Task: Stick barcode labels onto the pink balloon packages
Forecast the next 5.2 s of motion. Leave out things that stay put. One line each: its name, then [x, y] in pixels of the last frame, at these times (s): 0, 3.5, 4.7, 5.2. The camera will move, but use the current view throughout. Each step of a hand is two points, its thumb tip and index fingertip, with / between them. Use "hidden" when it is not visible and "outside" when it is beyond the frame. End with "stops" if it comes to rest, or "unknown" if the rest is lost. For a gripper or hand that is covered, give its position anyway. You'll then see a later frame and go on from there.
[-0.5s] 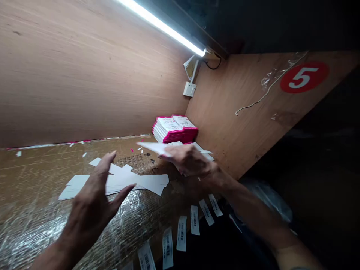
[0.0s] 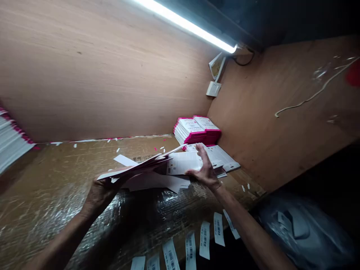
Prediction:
bundle of pink balloon packages: [141, 167] [98, 224] outside [20, 204]
white paper strip: [157, 181] [157, 181] [149, 193] [154, 187]
left hand: [130, 179]/[128, 176] [84, 228]/[96, 211] outside unknown
right hand: [181, 173]/[194, 143] [109, 220]/[103, 209] [125, 181]/[130, 181] [131, 173]/[132, 172]

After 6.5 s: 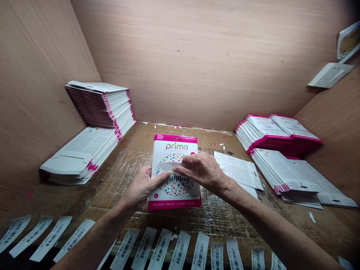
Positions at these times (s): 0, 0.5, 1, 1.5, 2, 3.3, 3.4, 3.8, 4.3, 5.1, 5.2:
bundle of pink balloon packages: [175, 172] [171, 163] [186, 164] [199, 166] [201, 162] [199, 171] [199, 166] [194, 166] [190, 172] [192, 171] [193, 170]
white paper strip: [175, 166] [184, 165] [186, 167] [193, 166] [197, 160] [193, 172] [192, 172] [190, 173] [186, 172] [189, 170] [190, 171]
left hand: [172, 172]/[170, 170] [168, 168]/[165, 160] [187, 173]/[181, 164] [178, 162]/[178, 168] [163, 152]/[173, 162] [188, 169]/[188, 173] [185, 169]/[186, 170] [182, 178]/[181, 173] [183, 173]/[186, 174] [189, 174]/[190, 171] [190, 174]/[192, 170]
right hand: [176, 168]/[187, 172] [194, 162]/[196, 161] [194, 174]/[192, 166] [206, 168]/[201, 161] [208, 163]/[201, 158] [205, 174]/[200, 165] [203, 176]/[201, 167] [193, 178]/[193, 170] [196, 174]/[189, 165] [195, 172]/[192, 165] [196, 172]/[192, 165]

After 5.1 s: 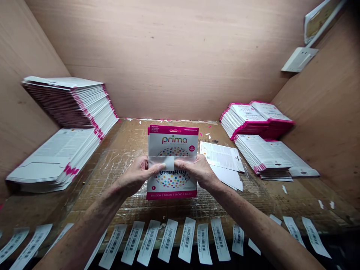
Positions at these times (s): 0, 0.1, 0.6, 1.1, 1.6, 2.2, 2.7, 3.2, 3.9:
bundle of pink balloon packages: [173, 163] [174, 162] [173, 158] [180, 157] [188, 161] [197, 166] [183, 160] [180, 159] [179, 156]
white paper strip: [169, 163] [170, 163] [174, 159] [183, 158] [191, 161] [201, 164] [182, 160] [178, 157] [180, 156]
white barcode label: [316, 237] [316, 237] hidden hidden [325, 234] [282, 190] [189, 160] [185, 155] [187, 155]
left hand: [168, 166]/[172, 163] [169, 166]/[173, 162] [170, 162]/[172, 161] [180, 163]/[175, 161] unknown
right hand: [174, 164]/[174, 158] [175, 163]/[174, 157] [186, 158]/[181, 155] [250, 164]/[239, 158] [314, 214]/[311, 215] [298, 182]/[290, 181] [199, 157]/[198, 154] [194, 154]/[195, 153] [185, 155]/[200, 143]

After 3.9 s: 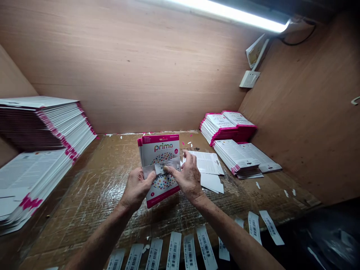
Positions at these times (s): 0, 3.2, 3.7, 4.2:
bundle of pink balloon packages: [161, 169] [227, 117] stops
thin stack of white-backed balloon packages: [262, 158] [255, 148] [253, 152] [257, 155]
right hand: [166, 166]/[180, 154] [270, 160]/[262, 155] [259, 155]/[262, 154] [259, 154]/[262, 156]

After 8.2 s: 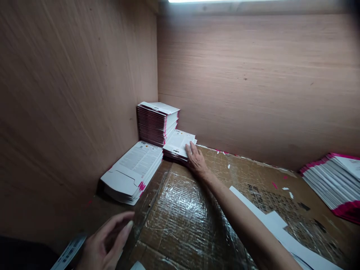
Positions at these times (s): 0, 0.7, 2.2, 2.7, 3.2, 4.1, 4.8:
bundle of pink balloon packages: hidden hidden [227, 207] [242, 234] [242, 235] [242, 233] [204, 210]
white paper strip: hidden hidden [324, 260] [324, 260] [324, 260] [324, 260] [281, 226]
left hand: [134, 218]/[134, 210] [152, 180]/[144, 164] [213, 200]/[206, 176] unknown
right hand: [184, 162]/[186, 146] [162, 125]/[169, 111] [262, 201]/[249, 192] outside/[239, 237] outside/[258, 229] [267, 249]/[254, 238] [250, 198]/[250, 196]

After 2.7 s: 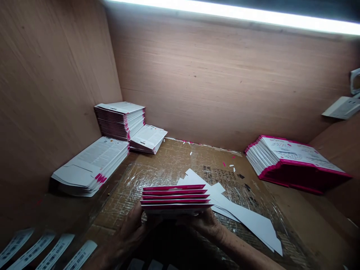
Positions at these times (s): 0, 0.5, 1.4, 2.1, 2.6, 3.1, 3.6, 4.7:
bundle of pink balloon packages: [175, 201] [175, 202] [175, 201] [149, 189] [166, 195] [165, 195] [168, 193] [175, 189]
white paper strip: [236, 211] [236, 211] [236, 211] [220, 195] [223, 193] [220, 185] [173, 191] [178, 194]
right hand: [176, 225]/[174, 204] [190, 230]/[184, 194] [188, 207]/[184, 203] [202, 178]/[203, 177] [208, 167]/[204, 168] [198, 160]/[201, 163] [175, 190]/[181, 193] [188, 194]/[184, 188]

